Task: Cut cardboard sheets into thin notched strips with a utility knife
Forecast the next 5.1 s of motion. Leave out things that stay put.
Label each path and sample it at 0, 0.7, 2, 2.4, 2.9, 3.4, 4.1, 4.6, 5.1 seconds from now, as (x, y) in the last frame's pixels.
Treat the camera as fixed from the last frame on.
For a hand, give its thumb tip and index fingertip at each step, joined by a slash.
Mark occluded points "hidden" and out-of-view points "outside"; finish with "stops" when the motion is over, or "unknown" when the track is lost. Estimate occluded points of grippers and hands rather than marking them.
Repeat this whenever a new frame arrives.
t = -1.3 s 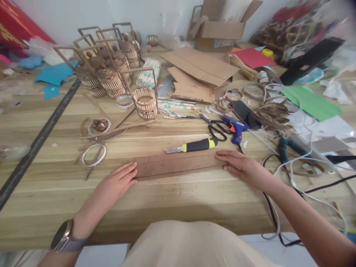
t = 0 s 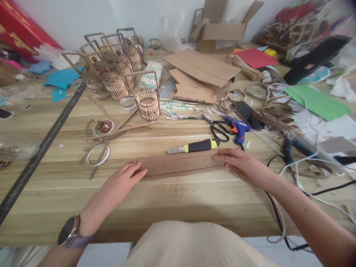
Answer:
left hand: (127, 177)/(145, 170) (125, 177)/(147, 170) (126, 177)/(150, 170) (128, 177)/(150, 171) (135, 173)/(155, 171) (171, 164)/(191, 167) (169, 167)/(191, 165) (171, 164)/(191, 164) (170, 164)/(190, 165)

